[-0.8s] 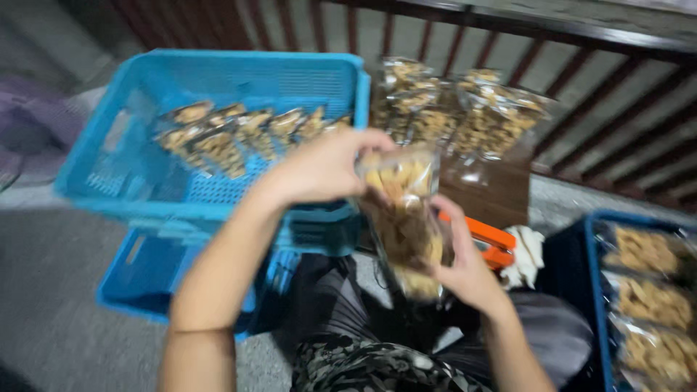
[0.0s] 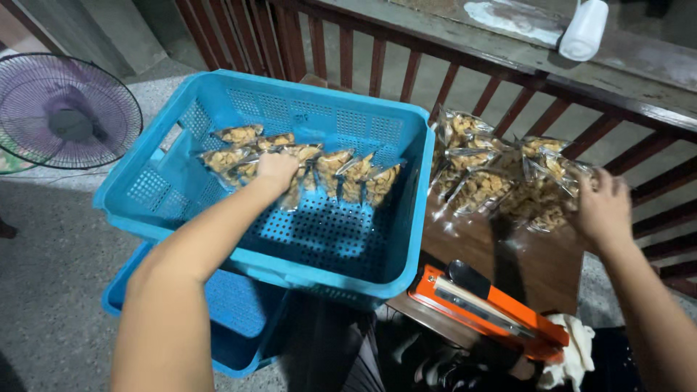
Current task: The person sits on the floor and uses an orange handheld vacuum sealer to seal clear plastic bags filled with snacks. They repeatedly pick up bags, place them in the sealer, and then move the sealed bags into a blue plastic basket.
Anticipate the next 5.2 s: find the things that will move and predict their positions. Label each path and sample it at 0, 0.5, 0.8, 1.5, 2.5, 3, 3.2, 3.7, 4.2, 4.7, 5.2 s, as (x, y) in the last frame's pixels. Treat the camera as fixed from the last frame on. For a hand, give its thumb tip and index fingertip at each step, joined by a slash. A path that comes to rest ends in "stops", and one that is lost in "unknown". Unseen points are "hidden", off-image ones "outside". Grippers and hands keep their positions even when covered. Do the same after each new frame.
clear snack pouch: (548, 198) (535, 207) (532, 212) (630, 298) (497, 376) (497, 374) (498, 373) (494, 372) (493, 372) (491, 371) (485, 377)
left hand: (287, 169)/(287, 168) (290, 158)/(287, 148) (345, 183)/(336, 166) (570, 309)/(598, 273) (466, 285)/(472, 287) (456, 282)/(463, 281) (456, 279)/(462, 280) (456, 279)/(461, 279) (456, 277)/(459, 276) (457, 277)/(460, 277) (457, 288)/(470, 273)
right hand: (562, 204)/(573, 168) (542, 191)/(544, 183) (535, 185)/(535, 180) (653, 267)/(662, 263) (505, 386)/(496, 364) (504, 381)/(500, 359) (504, 379)/(499, 357) (503, 379)/(498, 361) (502, 379)/(496, 359) (502, 379)/(496, 358) outside/(491, 366)

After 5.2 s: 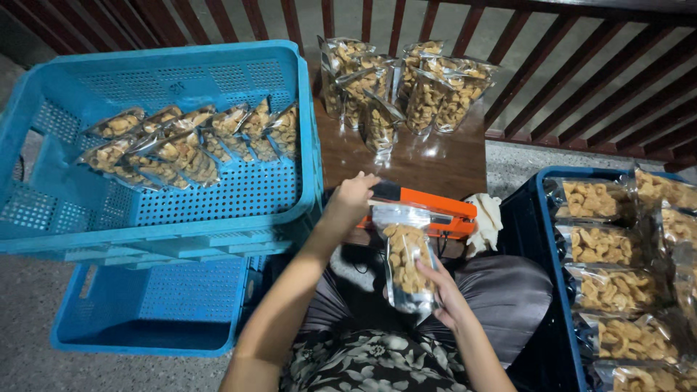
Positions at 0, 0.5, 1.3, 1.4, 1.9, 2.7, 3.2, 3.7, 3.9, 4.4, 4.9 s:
clear snack pouch: (408, 259) (415, 276) (218, 152) (212, 165) (229, 150) stops
clear snack pouch: (380, 127) (380, 127) (385, 120) (383, 119) (387, 122) (439, 233) (404, 260) (405, 254) stops
left hand: (369, 195)/(376, 179) (405, 236)/(404, 217) (208, 122)/(207, 114) (210, 133)/(208, 127) (218, 131)/(219, 126) (459, 187)/(463, 173) (388, 184)/(390, 176) (370, 187)/(372, 188) (369, 187)/(371, 187) stops
right hand: (420, 265)/(414, 249) (424, 304)/(425, 253) (412, 133)/(417, 118) (403, 128)/(411, 110) (405, 115)/(408, 103) (450, 253)/(486, 201) (418, 278)/(425, 257) (419, 261)/(419, 246) stops

